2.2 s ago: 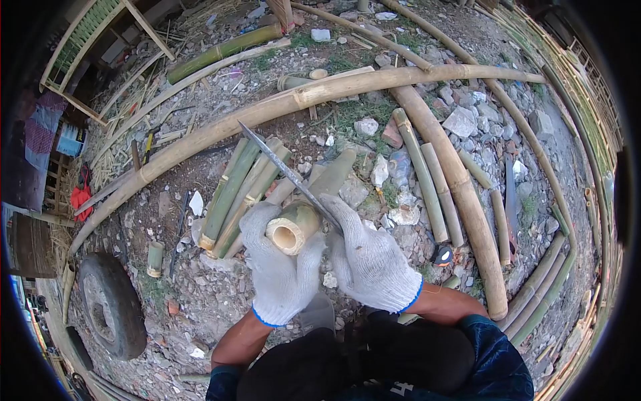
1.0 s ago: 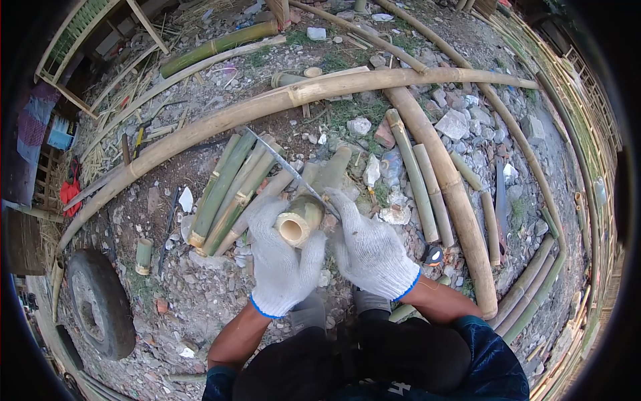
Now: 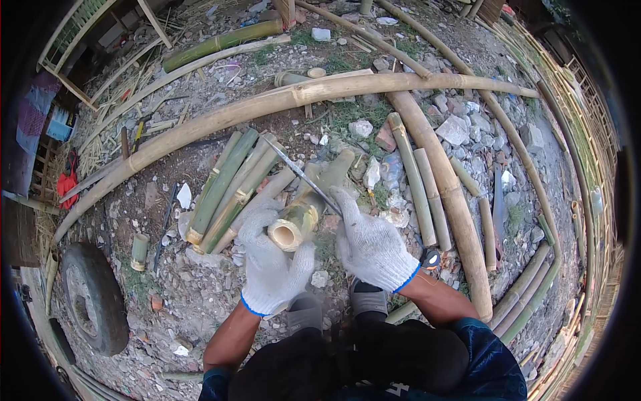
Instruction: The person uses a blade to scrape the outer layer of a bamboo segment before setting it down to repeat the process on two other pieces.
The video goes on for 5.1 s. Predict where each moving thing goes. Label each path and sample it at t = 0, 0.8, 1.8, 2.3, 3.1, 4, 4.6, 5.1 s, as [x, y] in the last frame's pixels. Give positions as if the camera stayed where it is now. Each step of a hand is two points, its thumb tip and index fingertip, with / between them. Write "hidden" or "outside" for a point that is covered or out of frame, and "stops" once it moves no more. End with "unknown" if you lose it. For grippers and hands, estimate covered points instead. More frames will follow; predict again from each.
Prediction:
long steel machete: [311, 184] [309, 189] [286, 210] [306, 198] [322, 188] [301, 197] [318, 185] [307, 189]
left hand: [310, 239]/[288, 213] [305, 253]/[288, 230] [299, 262]/[282, 234] [298, 270]/[284, 242] [283, 259]/[260, 234] [306, 244]/[277, 228] [302, 246]/[272, 224] [294, 240]/[272, 235]
right hand: [346, 232]/[341, 188] [346, 242]/[344, 191] [333, 256]/[325, 203] [340, 249]/[334, 205] [347, 229]/[347, 189] [340, 240]/[331, 199] [354, 227]/[346, 189] [334, 235]/[327, 192]

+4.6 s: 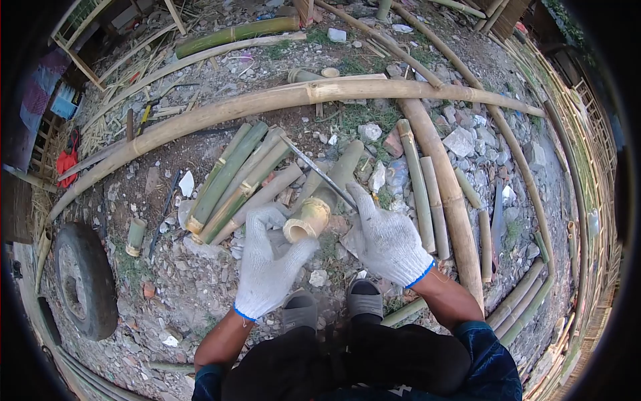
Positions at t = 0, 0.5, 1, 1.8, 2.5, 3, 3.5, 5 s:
long steel machete: [330, 182] [323, 185] [338, 178] [338, 179] [359, 174] [328, 176] [352, 174] [348, 175]
green bamboo segment with a node near one end: [330, 190] [323, 190] [327, 187] [333, 184] [334, 177] [337, 176] [329, 176] [330, 178]
left hand: [312, 241]/[283, 218] [303, 236]/[281, 228] [311, 236]/[285, 231] [314, 224]/[299, 215] [309, 212]/[298, 222] [307, 207]/[302, 221] [294, 206]/[286, 202] [307, 212]/[296, 214]
right hand: [363, 227]/[358, 188] [345, 233]/[344, 189] [359, 231]/[357, 194] [361, 218]/[358, 184] [364, 212]/[370, 180] [350, 219]/[357, 177] [364, 210]/[369, 179] [358, 211]/[362, 177]

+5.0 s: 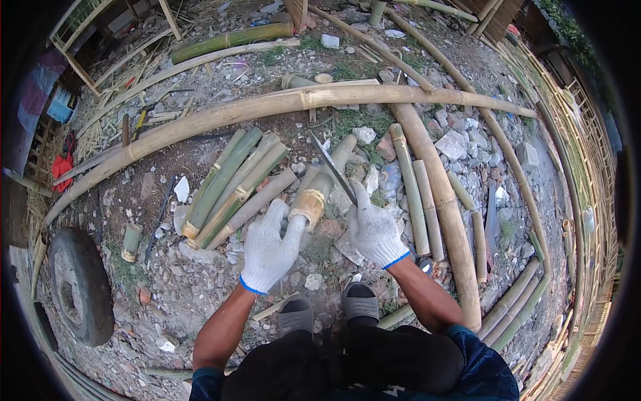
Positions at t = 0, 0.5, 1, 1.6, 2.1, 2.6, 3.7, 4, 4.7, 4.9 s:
long steel machete: [342, 178] [324, 190] [328, 202] [307, 206] [328, 186] [306, 206] [311, 191] [334, 175] [326, 194] [344, 176]
left hand: [302, 215]/[291, 218] [295, 226]/[284, 228] [304, 224]/[293, 231] [303, 226]/[291, 235] [295, 227]/[285, 236] [300, 226]/[293, 241] [300, 222]/[301, 246] [296, 219]/[299, 248] [302, 219]/[307, 251] [297, 221]/[305, 244]
right hand: [352, 214]/[355, 180] [344, 229]/[345, 193] [336, 231]/[339, 193] [335, 234]/[330, 197] [348, 221]/[348, 186] [334, 233]/[327, 196] [337, 223]/[329, 190] [349, 213]/[349, 178] [342, 220]/[341, 186] [354, 205]/[359, 176]

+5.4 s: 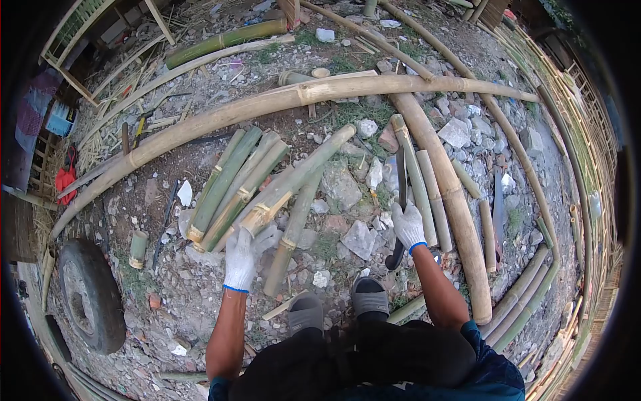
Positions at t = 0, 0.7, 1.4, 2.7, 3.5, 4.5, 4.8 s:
long steel machete: [403, 185] [421, 188] [374, 225] [283, 180] [293, 203] [312, 200] [285, 201]
green bamboo segment with a node near one end: [293, 179] [225, 181] stops
pale green bamboo segment with a node near one end: [417, 178] [415, 177] [324, 221] [311, 203] [310, 231] [342, 211] [336, 200]
left hand: [243, 223]/[255, 216] [177, 244]/[185, 234] [211, 211]/[216, 203] [285, 247]/[249, 206] [302, 274]/[265, 227] [294, 278]/[265, 232] [303, 254]/[260, 229]
right hand: [395, 204]/[398, 203] [416, 214]/[430, 214] [375, 268]/[375, 249] [323, 253]/[320, 199] [333, 262]/[329, 217] [343, 242]/[337, 204] [340, 259]/[326, 218]

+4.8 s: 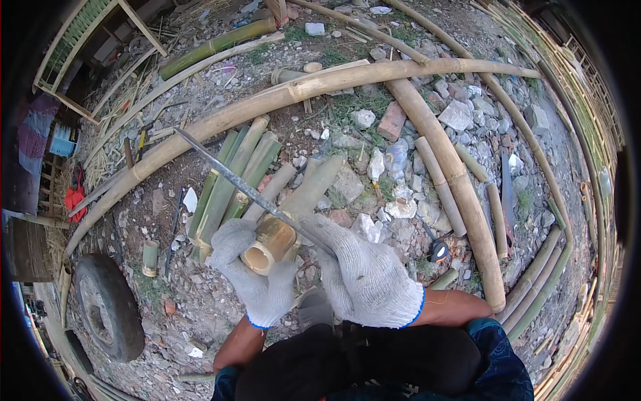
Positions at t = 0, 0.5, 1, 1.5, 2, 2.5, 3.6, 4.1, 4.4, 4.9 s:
long steel machete: [268, 206] [270, 205] [261, 211] [270, 209] [259, 218] [295, 184] [263, 218] [265, 207] [303, 186] [264, 205]
pale green bamboo segment with a node near one end: [297, 208] [303, 210] [300, 210] [303, 213] [293, 210] [292, 211] [296, 213] [292, 211] [287, 210] [278, 208]
left hand: [292, 256]/[248, 235] [309, 262]/[265, 233] [297, 266]/[257, 233] [302, 269]/[264, 241] [287, 267]/[250, 239] [293, 267]/[252, 241] [307, 272]/[262, 244] [309, 263]/[266, 244] [298, 261]/[249, 235] [275, 268]/[240, 227]
right hand: [329, 259]/[311, 219] [321, 256]/[311, 207] [321, 261]/[306, 212] [322, 253]/[312, 209] [321, 262]/[309, 209] [334, 238]/[329, 188] [331, 257]/[317, 203] [317, 262]/[305, 209] [334, 235]/[329, 193] [309, 261]/[295, 212]

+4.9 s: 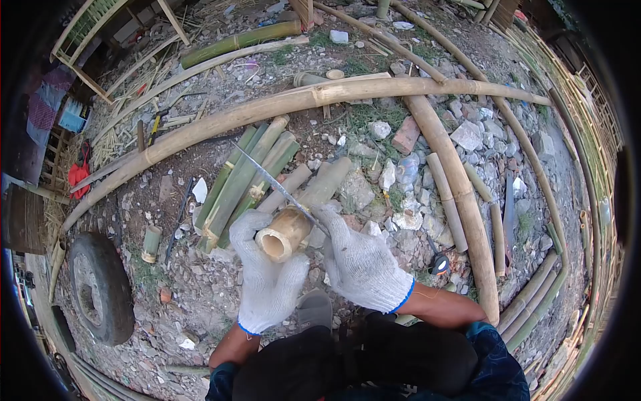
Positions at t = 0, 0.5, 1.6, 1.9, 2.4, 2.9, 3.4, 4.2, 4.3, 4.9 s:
long steel machete: [290, 198] [324, 186] [319, 183] [307, 188] [292, 192] [289, 204] [318, 173] [306, 186] [312, 180] [323, 179]
pale green bamboo segment with a node near one end: [307, 203] [309, 204] [307, 200] [307, 201] [313, 204] [312, 203] [323, 199] [322, 193] [318, 193] [311, 195]
left hand: [298, 260]/[266, 218] [296, 266]/[265, 216] [286, 251]/[265, 217] [288, 254]/[263, 219] [305, 259]/[272, 229] [300, 253]/[270, 231] [305, 271]/[298, 226] [323, 264]/[289, 221] [321, 264]/[286, 223] [309, 263]/[269, 221]
right hand: [328, 257]/[321, 208] [352, 239]/[350, 194] [350, 244]/[348, 194] [343, 241]/[337, 197] [333, 251]/[327, 202] [335, 252]/[330, 203] [341, 219]/[339, 186] [344, 234]/[335, 193] [349, 232]/[342, 192] [351, 223]/[346, 186]

